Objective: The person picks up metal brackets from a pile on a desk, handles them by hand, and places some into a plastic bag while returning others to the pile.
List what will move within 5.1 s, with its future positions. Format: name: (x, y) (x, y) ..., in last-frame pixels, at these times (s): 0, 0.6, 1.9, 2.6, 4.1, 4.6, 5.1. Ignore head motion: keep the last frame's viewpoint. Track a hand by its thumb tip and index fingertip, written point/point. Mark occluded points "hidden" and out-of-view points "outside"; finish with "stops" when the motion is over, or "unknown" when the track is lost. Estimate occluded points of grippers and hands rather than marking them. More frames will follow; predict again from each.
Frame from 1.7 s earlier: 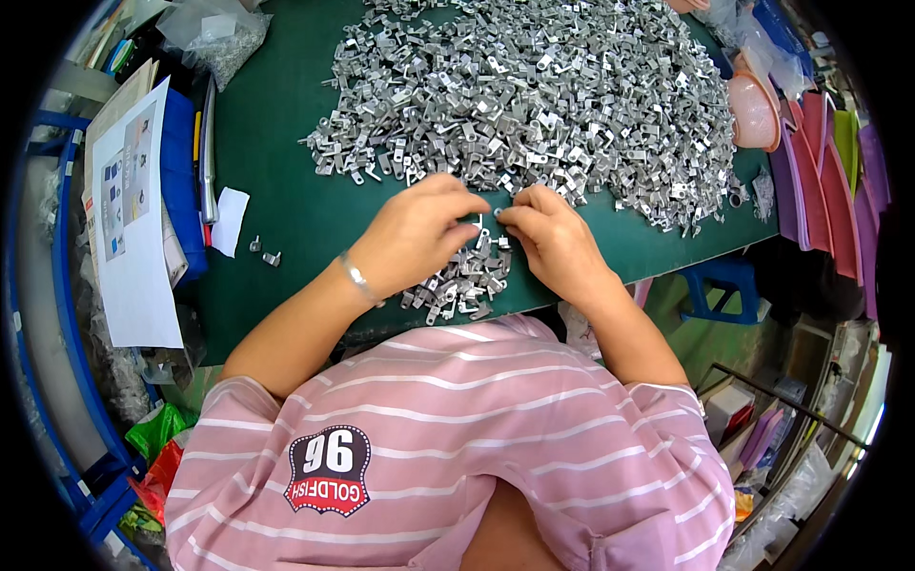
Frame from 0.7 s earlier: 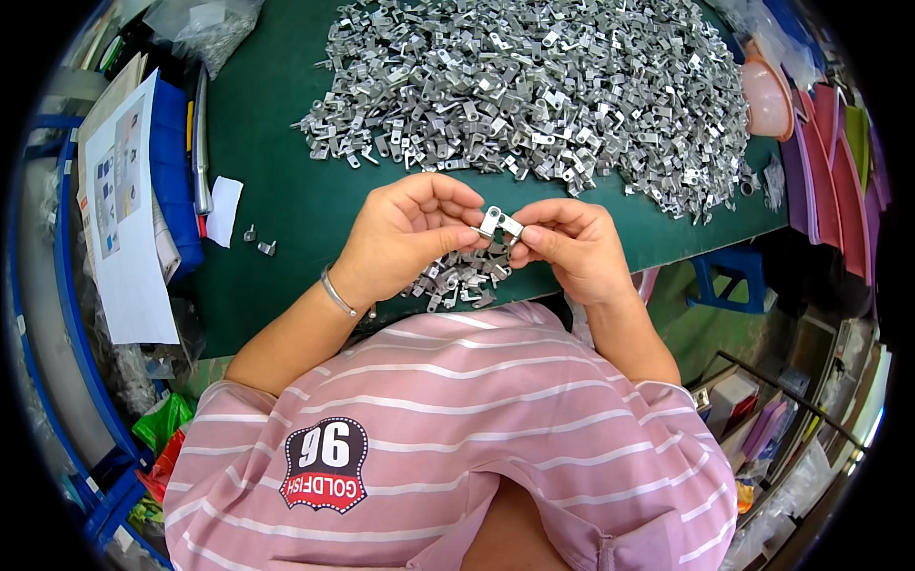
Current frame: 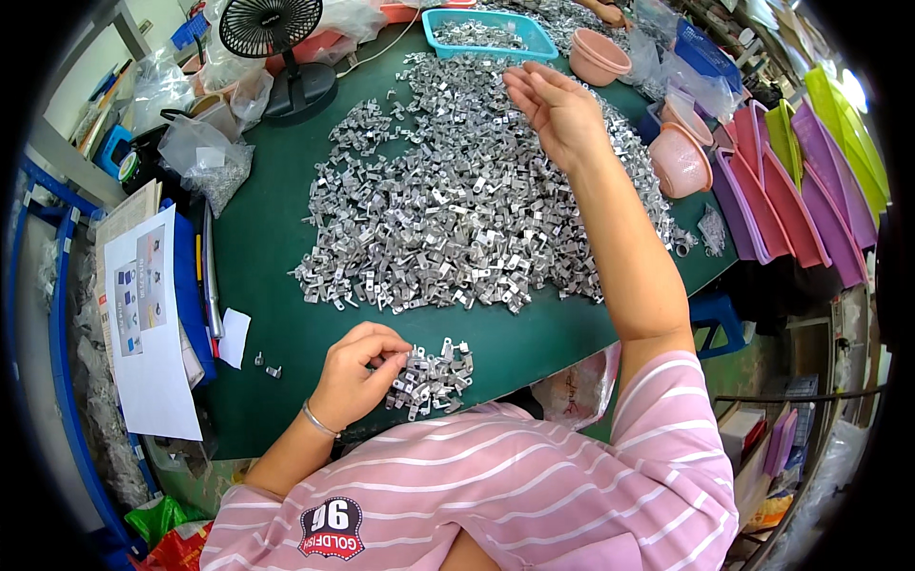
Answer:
bunch of metal brackets: (432, 380) (416, 383) (400, 344) hidden hidden hidden hidden
handful of metal brackets: hidden hidden hidden hidden (346, 287) (371, 283) (417, 348)
left hand: (401, 358)/(403, 347) (438, 406)/(392, 333) (318, 300)/(355, 286) (605, 365)/(609, 355) (330, 281)/(321, 259) (376, 289)/(346, 262) (412, 360)/(403, 345)
right hand: (527, 82)/(517, 74) (432, 422)/(412, 340) (372, 343)/(386, 329) (577, 367)/(570, 358) (595, 365)/(597, 356) unknown

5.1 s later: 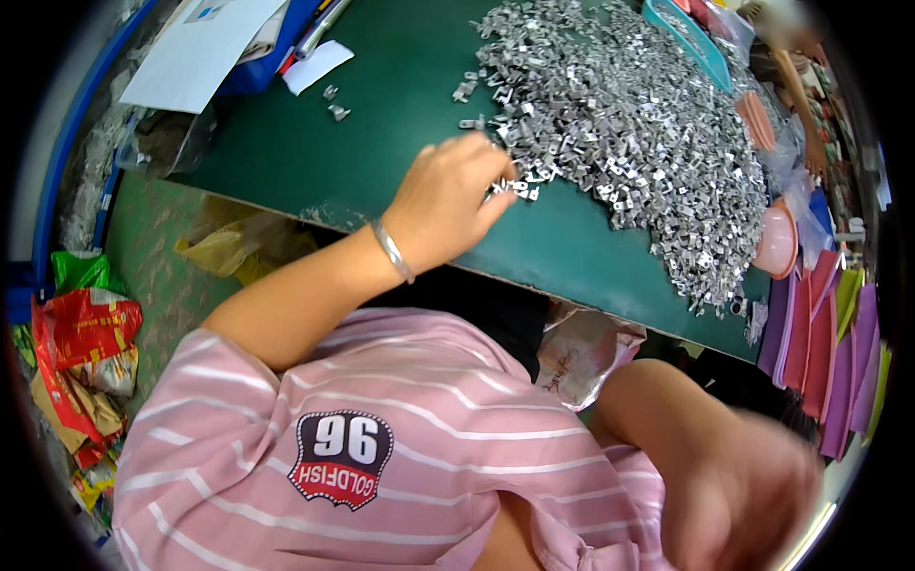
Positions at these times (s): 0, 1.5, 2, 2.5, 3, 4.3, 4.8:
handful of metal brackets: (509, 186) (495, 162) stops
small metal bracket: hidden hidden (488, 216) (499, 225) (476, 236) stops
small metal bracket: hidden (515, 221) (515, 223) (510, 232) (507, 236) (499, 238) (499, 238)
left hand: (496, 193)/(500, 171) (475, 225)/(484, 216) (477, 238)/(485, 214) (482, 250)/(488, 220) (464, 253)/(471, 236) (467, 205)/(481, 201) (462, 222)/(468, 212)

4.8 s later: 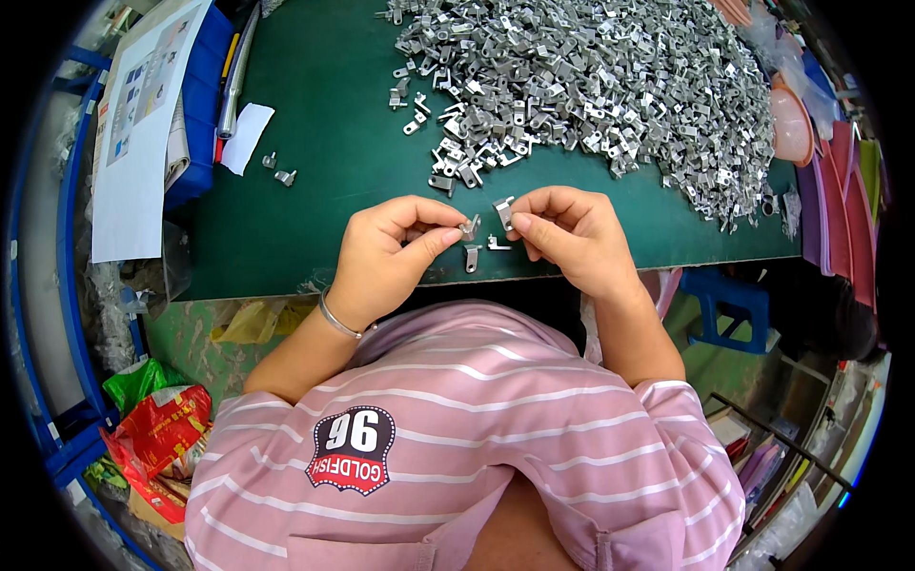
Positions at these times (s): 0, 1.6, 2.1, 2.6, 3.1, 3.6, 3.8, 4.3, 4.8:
small metal bracket: hidden (472, 215) (451, 241) (440, 239) stops
small metal bracket: hidden (498, 207) (506, 226) (506, 227) (506, 227) (506, 227) (506, 227) (506, 227) hidden
small metal bracket: hidden hidden hidden (504, 189) (504, 188) (521, 193) (521, 190) hidden hidden
left hand: (454, 236)/(457, 223) (461, 230)/(461, 203) (441, 225)/(450, 205) (451, 189)/(451, 167) (439, 185)/(447, 168) (445, 196)/(441, 171) (446, 199)/(445, 179) (437, 196)/(434, 175) (452, 210)/(443, 172)
right hand: (515, 222)/(510, 219) (516, 211)/(504, 201) (512, 212)/(516, 206) (511, 196)/(506, 194) (515, 195)/(507, 195) (531, 201)/(524, 196) (530, 207)/(523, 204) outside (479, 195)/(470, 179)

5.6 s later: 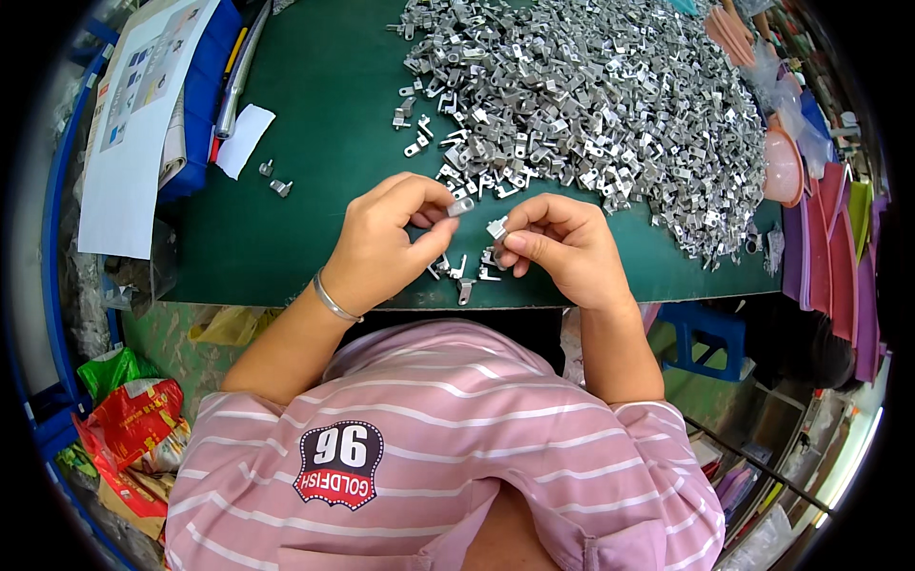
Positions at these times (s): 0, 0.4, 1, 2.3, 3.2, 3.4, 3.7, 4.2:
small metal bracket: (497, 228) (489, 208) (514, 249) hidden hidden hidden hidden hidden
small metal bracket: (460, 207) (473, 222) (466, 228) hidden hidden hidden hidden hidden
small metal bracket: hidden hidden hidden hidden (446, 187) (455, 197) (459, 203) (473, 218)
small metal bracket: hidden hidden hidden hidden hidden hidden (495, 196) (494, 219)
left hand: (448, 221)/(447, 204) (458, 226)/(466, 207) (453, 238)/(461, 214) (460, 209)/(463, 188) (431, 193)/(437, 187) (442, 207)/(444, 192) (449, 218)/(449, 192) (462, 236)/(461, 214)
right hand: (506, 236)/(503, 230) (499, 219)/(494, 211) (524, 206)/(518, 192) (486, 197)/(487, 181) (495, 232)/(489, 222) (479, 198)/(490, 195) (498, 199)/(491, 180) (504, 207)/(499, 195)

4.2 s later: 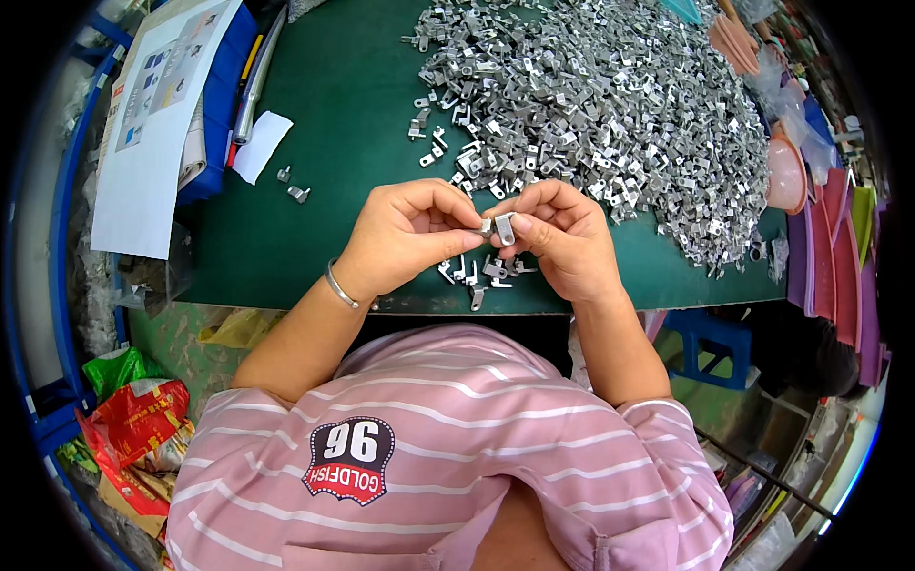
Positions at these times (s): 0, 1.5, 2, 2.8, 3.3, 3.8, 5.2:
small metal bracket: hidden (501, 185) (516, 195) (531, 190) (538, 214) (534, 246) hidden
small metal bracket: hidden hidden hidden hidden hidden (474, 143) (494, 254)
left hand: (474, 244)/(473, 223) (483, 183)/(488, 172) (492, 208)/(498, 193) (462, 170)/(460, 152) (442, 164)/(444, 150) (464, 146)/(466, 138) (473, 246)/(482, 237)
right hand: (515, 216)/(509, 205) (499, 202)/(510, 174) (515, 214)/(538, 182) (520, 199)/(542, 176) (547, 222)/(558, 209) (551, 233)/(555, 227) (550, 252)/(551, 241)

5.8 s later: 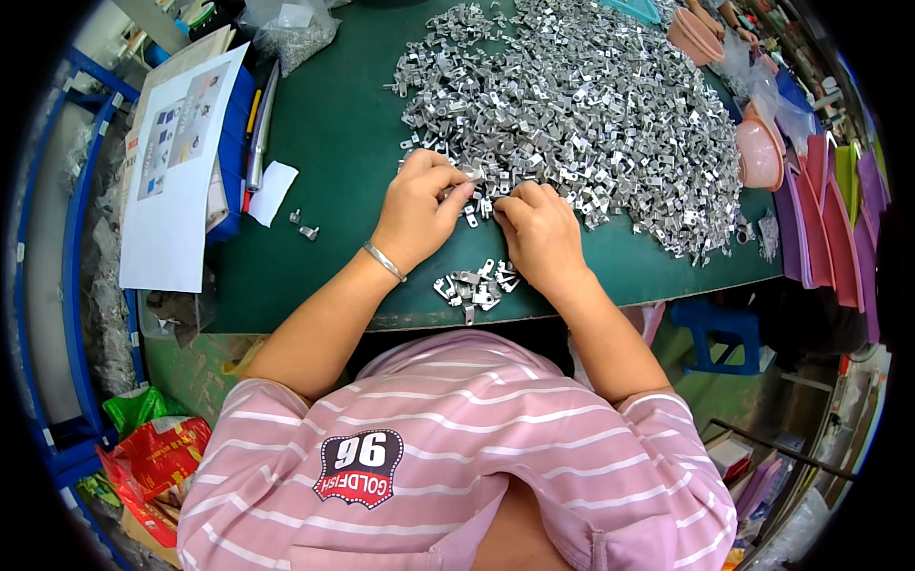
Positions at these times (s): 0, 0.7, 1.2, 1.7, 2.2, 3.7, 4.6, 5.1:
small metal bracket: (473, 187) (478, 238) (439, 276) hidden hidden hidden hidden hidden
small metal bracket: hidden (500, 234) (519, 267) hidden hidden hidden hidden hidden
small metal bracket: hidden hidden hidden (445, 218) (444, 236) hidden hidden hidden
small metal bracket: hidden hidden hidden (495, 207) (502, 239) hidden hidden hidden
small metal bracket: hidden hidden hidden hidden hidden (451, 214) (454, 233) hidden
small metal bracket: hidden hidden hidden hidden hidden hidden (477, 231) (474, 266)
left hand: (464, 188)/(462, 180) (458, 240)/(462, 227) (419, 275)/(424, 269) (440, 222)/(441, 207) (437, 236)/(446, 224) (445, 223)/(452, 203) (450, 245)/(448, 195) (448, 268)/(448, 254)
right hand: (503, 217)/(503, 212) (510, 245)/(500, 237) (537, 266)/(537, 257) (510, 220)/(506, 210) (514, 231)/(516, 219) (479, 232)/(481, 232) (487, 233)/(478, 236) (489, 257)/(499, 253)

